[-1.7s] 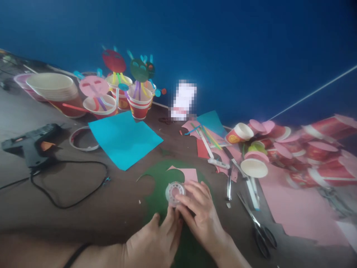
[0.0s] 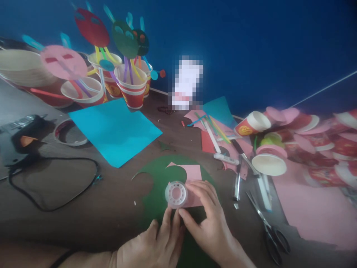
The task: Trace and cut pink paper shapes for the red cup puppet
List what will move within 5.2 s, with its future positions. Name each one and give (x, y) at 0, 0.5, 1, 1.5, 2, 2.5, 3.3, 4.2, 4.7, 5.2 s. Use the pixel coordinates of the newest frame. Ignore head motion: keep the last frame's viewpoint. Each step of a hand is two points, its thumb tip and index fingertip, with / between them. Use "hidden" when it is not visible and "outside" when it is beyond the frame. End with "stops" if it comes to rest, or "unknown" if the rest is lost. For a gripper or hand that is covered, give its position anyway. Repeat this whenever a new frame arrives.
left hand: (174, 246)/(185, 227) (175, 244)/(185, 227) (176, 245)/(185, 228) (178, 223)/(187, 201) (173, 202)/(185, 180) (170, 200)/(186, 179) (169, 200)/(186, 179) (172, 201)/(188, 180) (171, 203)/(191, 178) (167, 210)/(182, 172)
right hand: (186, 207)/(186, 187) (186, 206)/(185, 188) (185, 207)/(185, 189) (187, 208)/(188, 188) (190, 209)/(190, 188) (190, 208)/(190, 187) (190, 209)/(190, 188) (195, 208)/(191, 189) (198, 210)/(194, 190) (221, 196)/(223, 182)

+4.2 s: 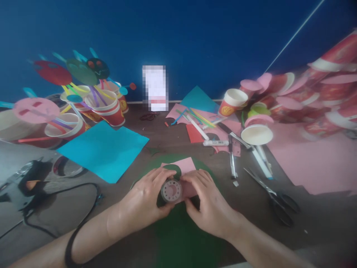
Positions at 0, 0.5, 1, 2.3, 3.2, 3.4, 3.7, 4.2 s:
black and clear pen: (232, 159) (232, 159) (232, 159) (232, 159) (232, 159) (232, 159) (229, 145) (240, 160)
left hand: (169, 198)/(177, 175) (168, 200)/(179, 173) (166, 208)/(168, 170) (173, 208)/(174, 182) (170, 202)/(172, 179) (171, 203)/(173, 179) (171, 204)/(173, 179) (175, 214)/(173, 179)
right hand: (191, 199)/(181, 182) (194, 199)/(182, 182) (209, 180)/(206, 167) (211, 224)/(198, 201) (265, 178)/(253, 169) (260, 165)/(246, 155) (230, 147)/(234, 146) (245, 169)/(239, 172)

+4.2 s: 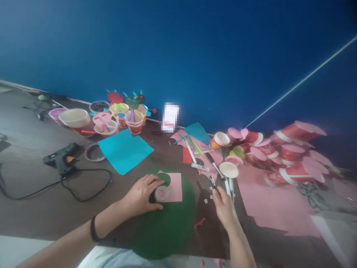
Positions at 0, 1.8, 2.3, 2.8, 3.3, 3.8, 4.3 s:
black and clear pen: (214, 184) (216, 205) (191, 207) (175, 204) (185, 194) (178, 189) (171, 213)
right hand: (215, 190)/(211, 192) (233, 203)/(214, 204) (202, 196)/(191, 206) (189, 210)/(189, 194) (184, 194)/(182, 195) (175, 189)/(174, 193) (167, 209)/(161, 208)

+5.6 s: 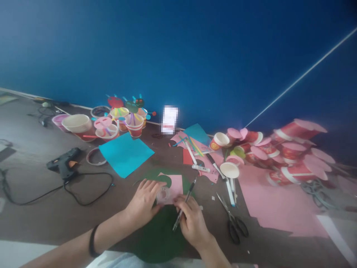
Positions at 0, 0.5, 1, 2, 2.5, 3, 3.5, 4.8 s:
small clear tape roll: (164, 194) (176, 181) (176, 181) (175, 180) (175, 180) (175, 181) hidden (179, 175)
small pink paper with round cutout: (175, 188) (170, 198) stops
black and clear pen: (185, 203) (184, 205) (185, 206) (185, 206) (195, 173) (191, 174) (173, 173) (208, 184)
left hand: (160, 201)/(167, 186) (172, 187)/(178, 171) (172, 187)/(177, 170) (173, 187)/(176, 174) (173, 188)/(176, 175) (172, 187)/(175, 175) (173, 185)/(174, 176) (177, 180)/(177, 169)
right hand: (184, 214)/(174, 206) (182, 217)/(174, 212) (183, 217)/(174, 210) (185, 215)/(177, 206) (195, 170)/(189, 174) (187, 175)/(181, 176) (172, 176)/(173, 180) (217, 188)/(206, 180)

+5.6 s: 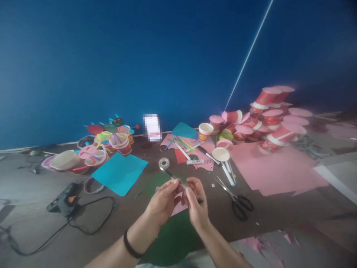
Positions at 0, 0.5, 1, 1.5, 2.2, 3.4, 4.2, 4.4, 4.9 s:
small pink paper with round cutout: (178, 205) (178, 205) (178, 205) (178, 205) (178, 205) (174, 202) (177, 184) (175, 184) (171, 176)
black and clear pen: (177, 182) (165, 183) (111, 169) (178, 184) (181, 187) (199, 175) stops
black-handled scissors: (235, 199) (235, 199) (235, 199) (235, 199) (235, 199) (235, 199) (235, 200) (231, 200) (185, 212)
left hand: (177, 180)/(180, 184) (163, 179)/(162, 180) (128, 166)/(136, 165) (170, 194)/(170, 198) (173, 196)/(171, 204) (175, 191)/(177, 180) (169, 178)/(169, 175) (167, 180)/(167, 178) (162, 176)/(162, 177)
right hand: (189, 187)/(188, 184) (181, 191)/(179, 194) (200, 180)/(198, 183) (192, 171)/(184, 174) (185, 179)/(179, 184) (211, 180)/(205, 174) (242, 207)/(243, 204) (237, 208)/(239, 208) (188, 215)/(191, 221)

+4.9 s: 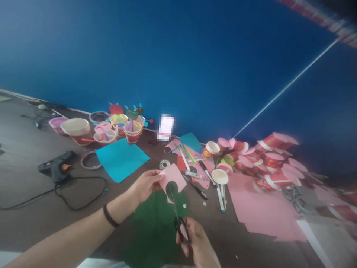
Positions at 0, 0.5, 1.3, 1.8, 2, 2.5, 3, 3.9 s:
small pink paper with round cutout: (173, 179) (176, 188) (171, 185) (172, 185) (172, 184) (171, 184) (172, 183) (173, 181)
black-handled scissors: (178, 218) (174, 206) (172, 203) stops
left hand: (166, 176)/(164, 177) (169, 184)/(166, 185) stops
right hand: (180, 223)/(179, 230) (178, 212)/(173, 218) (170, 213)/(172, 214) (170, 211)/(170, 212) (170, 212)/(171, 214) stops

